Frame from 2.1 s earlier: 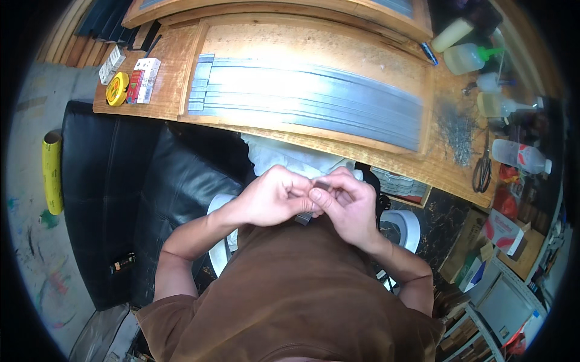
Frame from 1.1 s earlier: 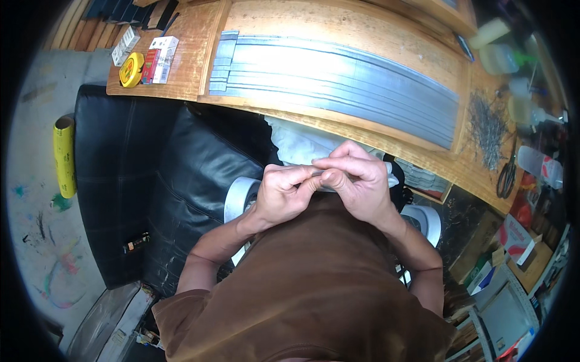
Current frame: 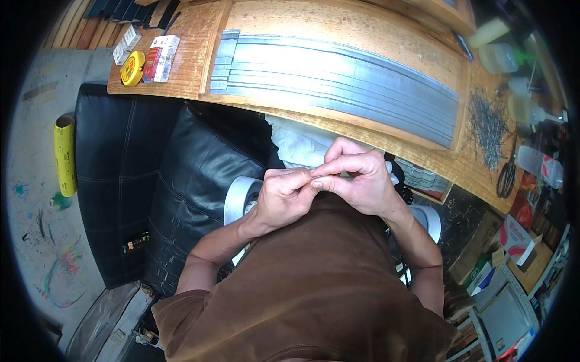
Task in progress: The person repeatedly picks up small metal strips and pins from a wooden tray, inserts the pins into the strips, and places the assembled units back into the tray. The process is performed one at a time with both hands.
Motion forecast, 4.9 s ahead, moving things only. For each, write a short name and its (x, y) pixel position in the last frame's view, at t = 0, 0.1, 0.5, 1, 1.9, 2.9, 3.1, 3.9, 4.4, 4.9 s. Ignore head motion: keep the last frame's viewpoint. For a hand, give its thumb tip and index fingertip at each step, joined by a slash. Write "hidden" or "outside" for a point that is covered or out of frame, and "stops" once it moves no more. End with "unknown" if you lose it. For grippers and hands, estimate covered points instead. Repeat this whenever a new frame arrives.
narrow stack of small metal strips: (313, 176) (312, 176) (313, 175) (314, 176) (318, 177) (318, 176) (318, 176) (318, 174) (328, 166) (353, 159)
left hand: (321, 180)/(326, 172) (322, 180)/(326, 172) (322, 179)/(325, 174) (320, 182)/(324, 176) (322, 180)/(323, 178) (325, 181)/(328, 171) (325, 181)/(328, 171) (327, 179)/(331, 168) (329, 168)/(339, 161) (350, 156)/(368, 145)
right hand: (314, 186)/(312, 174) (314, 185)/(313, 174) (314, 181)/(315, 172) (315, 183)/(316, 175) (315, 184)/(316, 170) (317, 182)/(324, 175) (318, 182)/(325, 175) (324, 176)/(328, 174) (493, 152)/(495, 150) (364, 160)/(370, 157)

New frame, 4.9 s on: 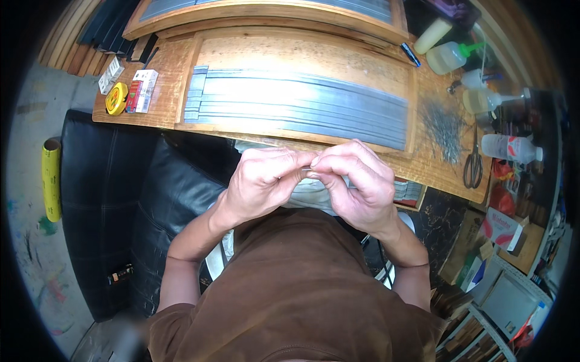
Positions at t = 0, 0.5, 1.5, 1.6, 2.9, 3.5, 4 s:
narrow stack of small metal strips: (307, 169) (316, 177) (287, 191) stops
left hand: (306, 168)/(320, 156) (312, 191)/(316, 189) (292, 196)/(293, 195) (291, 197)/(292, 196) (292, 199)/(291, 196) (295, 199)/(297, 189) (294, 197)/(297, 188)
right hand: (316, 168)/(318, 164) (309, 180)/(312, 170) (285, 196)/(287, 186) (285, 197)/(287, 187) (287, 199)/(287, 188) (288, 198)/(293, 190) (291, 196)/(296, 190)

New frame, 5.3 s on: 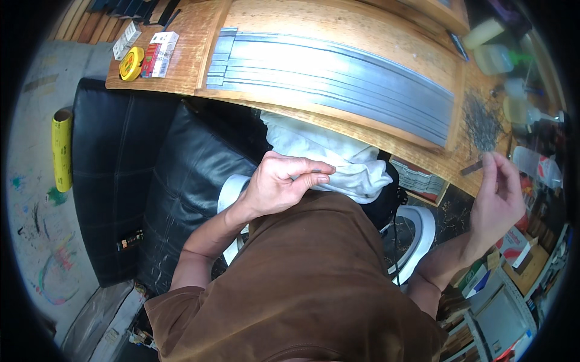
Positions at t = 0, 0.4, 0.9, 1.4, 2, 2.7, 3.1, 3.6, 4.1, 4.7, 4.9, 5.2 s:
narrow stack of small metal strips: (319, 173) (326, 177) (317, 169) (333, 173) (359, 200) (342, 171) (347, 173) (344, 164) (337, 190) stops
left hand: (323, 177)/(330, 170) (333, 184)/(339, 175) (326, 166)/(328, 156) (340, 171)/(345, 166) (333, 148)/(351, 147) (351, 160)/(357, 153) (358, 173)/(363, 166) (354, 165)/(354, 167) (346, 189)/(352, 188) (344, 188)/(349, 188) stops
right hand: (489, 155)/(490, 154) (336, 175)/(337, 171) (331, 210)/(338, 191) (327, 210)/(324, 201) (341, 205)/(337, 209) (330, 200)/(328, 196) (329, 203)/(329, 197) (337, 200)/(339, 198) (352, 176)/(350, 176) (348, 174)/(346, 176) (349, 174)/(346, 176) (353, 170)/(351, 174)

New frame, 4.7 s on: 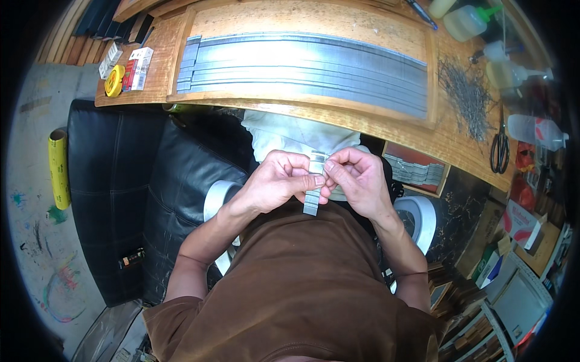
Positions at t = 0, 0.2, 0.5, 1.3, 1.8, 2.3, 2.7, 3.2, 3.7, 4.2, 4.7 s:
narrow stack of small metal strips: (314, 184) (314, 183) (313, 182) (313, 185) (314, 187) (311, 182) (312, 183) (315, 183) (313, 182) (313, 173) (325, 155)
left hand: (323, 178)/(329, 179) (323, 178)/(329, 178) (322, 177)/(328, 175) (322, 180)/(329, 156) (323, 183)/(332, 165) (320, 179)/(325, 171) (321, 178)/(329, 172) (322, 179)/(331, 173) (323, 176)/(329, 172) (318, 167)/(324, 161) (334, 153)/(338, 150)
right hand: (326, 164)/(325, 167) (327, 164)/(325, 167) (331, 159)/(330, 164) (336, 163)/(336, 158) (332, 166)/(333, 163) (344, 159)/(336, 158) (336, 162)/(329, 161) (332, 164)/(326, 164) (332, 158)/(325, 162) (326, 176)/(340, 159) (317, 196)/(314, 186)

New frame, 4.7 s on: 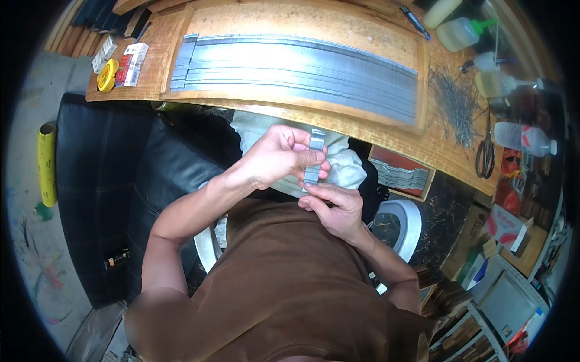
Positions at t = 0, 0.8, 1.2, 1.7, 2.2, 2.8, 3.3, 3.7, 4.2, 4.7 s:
narrow stack of small metal strips: (314, 158) (323, 117) (325, 150) (308, 160) (300, 183) (301, 185) (298, 184) (296, 183) (274, 142) outside
left hand: (323, 156)/(327, 153) (332, 128)/(339, 119) (333, 156)/(338, 156) (317, 155)/(321, 158) (309, 180)/(317, 178) (308, 180)/(317, 179) (308, 182)/(316, 179) (305, 183)/(314, 178) (292, 159)/(298, 119) outside
right hand: (305, 198)/(303, 189) (327, 124)/(326, 108) (322, 142)/(323, 125) (314, 142)/(307, 142) (302, 166)/(298, 164) (303, 164)/(305, 170) (299, 171)/(295, 167) (296, 172)/(291, 164) (281, 149)/(271, 139) outside

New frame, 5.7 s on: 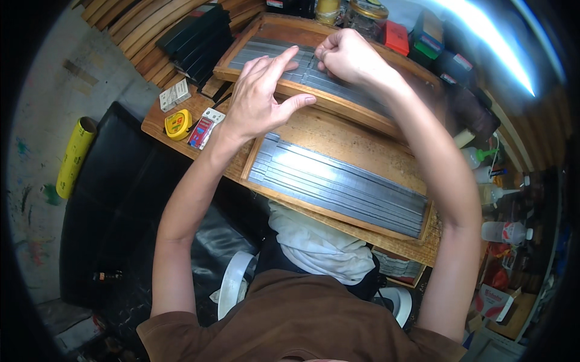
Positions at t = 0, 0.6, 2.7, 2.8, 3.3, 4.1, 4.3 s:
narrow stack of small metal strips: (305, 61) (295, 67) hidden hidden hidden hidden hidden
wide stack of small metal strips: (264, 157) (264, 157) (298, 250) (318, 262) (324, 254) (322, 265) (328, 264)
left hand: (313, 104)/(297, 49) (315, 104)/(291, 42) (304, 243)/(308, 240) (324, 257)/(328, 253) (331, 253)/(332, 251) (328, 259)/(331, 257) (335, 259)/(337, 258)
right hand: (319, 54)/(319, 59) (305, 65)/(307, 75) (312, 283)/(306, 273) (322, 290)/(318, 281) (414, 201)/(428, 191) (367, 262)/(379, 254) (331, 292)/(340, 280)

